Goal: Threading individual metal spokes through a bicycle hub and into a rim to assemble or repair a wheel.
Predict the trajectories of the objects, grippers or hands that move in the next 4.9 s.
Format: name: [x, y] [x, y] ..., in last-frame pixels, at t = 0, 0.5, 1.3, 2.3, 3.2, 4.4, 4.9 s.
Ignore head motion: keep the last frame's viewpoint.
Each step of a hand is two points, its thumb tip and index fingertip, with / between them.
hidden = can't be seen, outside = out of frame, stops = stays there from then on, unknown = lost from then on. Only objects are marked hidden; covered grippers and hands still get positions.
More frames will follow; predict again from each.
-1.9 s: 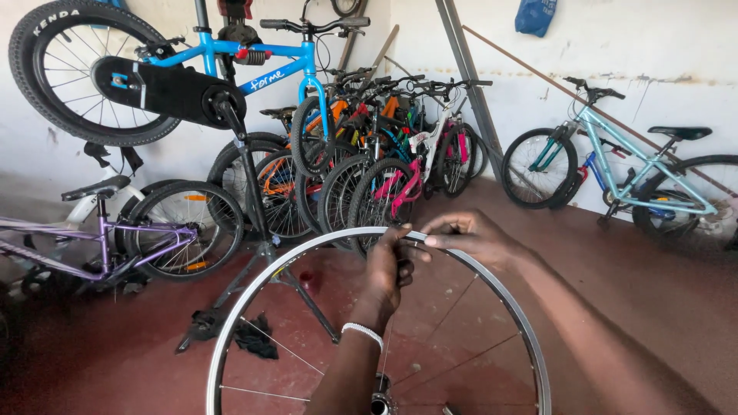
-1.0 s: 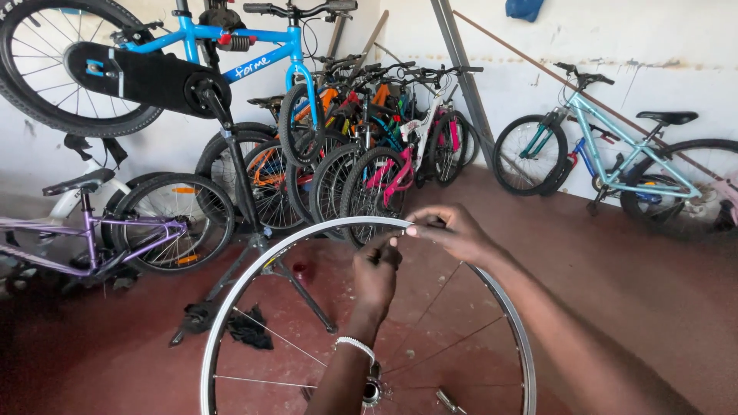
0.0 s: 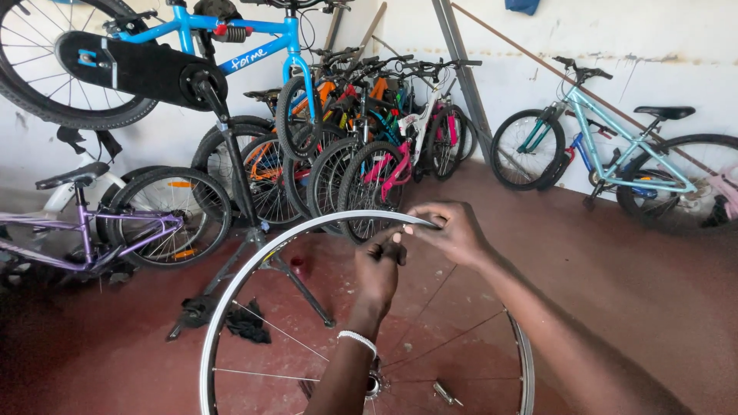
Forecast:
left hand: [396, 241]/[406, 230] [398, 240]/[410, 229] [404, 230]/[401, 235] [400, 226]/[407, 230] [400, 230]/[406, 235] [407, 225]/[403, 233] [399, 227]/[405, 233]
right hand: [412, 231]/[406, 218] [410, 232]/[408, 218] [415, 219]/[410, 212] [416, 221]/[410, 215] [415, 220]/[411, 213] [419, 221]/[411, 214] [417, 210]/[426, 234]

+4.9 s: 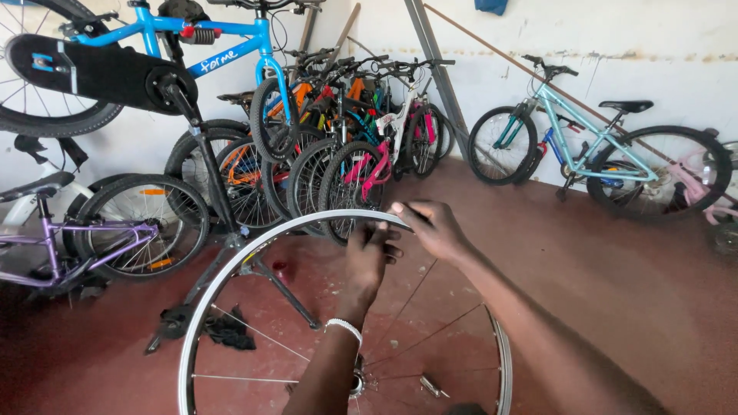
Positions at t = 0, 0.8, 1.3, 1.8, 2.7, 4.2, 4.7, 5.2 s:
left hand: [381, 225]/[388, 231] [392, 226]/[384, 229] [383, 223]/[384, 226] [380, 226]/[388, 228] [379, 225]/[389, 230] [378, 227]/[395, 236] [385, 227]/[388, 231] [370, 307]/[356, 315]
right hand: [397, 207]/[407, 231] [398, 207]/[409, 229] [397, 208]/[403, 227] [398, 210]/[401, 226] [396, 216]/[392, 212] [395, 223]/[396, 215] [397, 224]/[395, 215] [401, 224]/[397, 215]

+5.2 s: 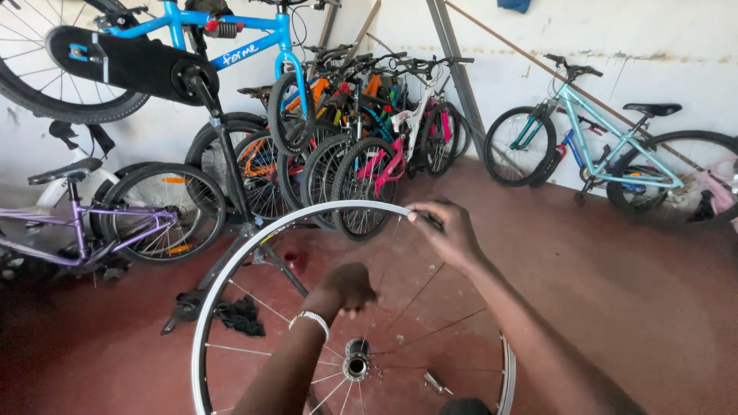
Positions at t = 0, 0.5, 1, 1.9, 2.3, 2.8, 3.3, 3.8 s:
left hand: [376, 301]/[362, 308] [355, 348]/[346, 348] [373, 354]/[352, 352] [313, 194]/[332, 197] [318, 192]/[339, 197] [318, 192]/[345, 195] [325, 197]/[346, 201] [325, 199]/[343, 204]
right hand: [411, 220]/[408, 211] [414, 220]/[410, 210] [416, 220]/[414, 211] [443, 203]/[434, 214] [451, 199]/[446, 190] [415, 162]/[409, 166] [422, 193]/[413, 189] [395, 177]/[389, 178]

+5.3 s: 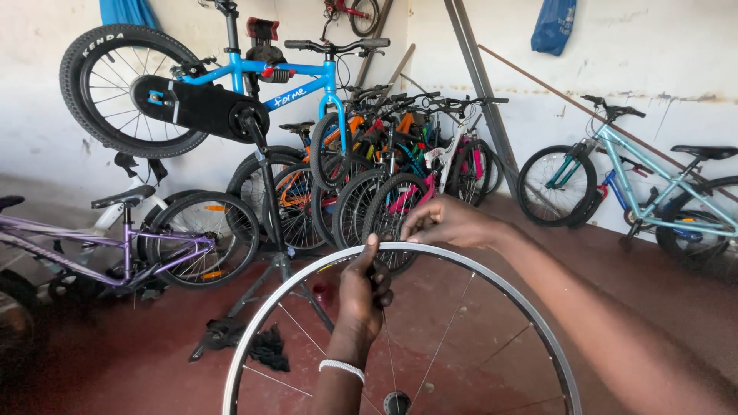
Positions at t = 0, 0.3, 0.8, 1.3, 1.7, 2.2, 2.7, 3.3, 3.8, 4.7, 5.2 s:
left hand: [371, 237]/[389, 239] [372, 236]/[389, 239] [372, 236]/[391, 239] [366, 256]/[379, 259] [406, 268]/[414, 255] [403, 273]/[412, 256] [409, 273]/[418, 255] [409, 271]/[416, 253] [412, 271]/[417, 254] [407, 262]/[405, 263] [398, 257]/[408, 262]
right hand: [409, 248]/[402, 238] [416, 246]/[408, 242] [421, 242]/[410, 241] [417, 261]/[410, 247] [414, 260]/[413, 247] [416, 258]/[414, 246] [419, 259]/[420, 246] [420, 261]/[417, 249] [423, 261]/[418, 248] stops

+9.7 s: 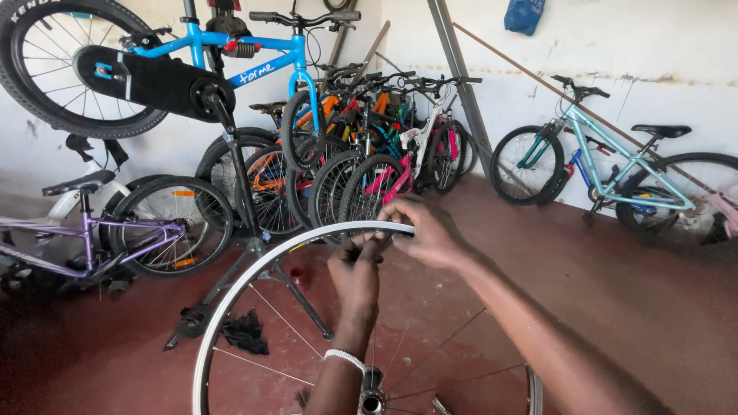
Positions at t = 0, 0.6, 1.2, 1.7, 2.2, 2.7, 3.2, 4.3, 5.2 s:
left hand: [380, 236]/[379, 239] [380, 235]/[380, 238] [374, 235]/[383, 236] [383, 235]/[385, 240] [387, 233]/[386, 243] [390, 234]/[383, 240] [378, 236]/[386, 237] [357, 320]/[361, 319] [353, 389]/[360, 388]

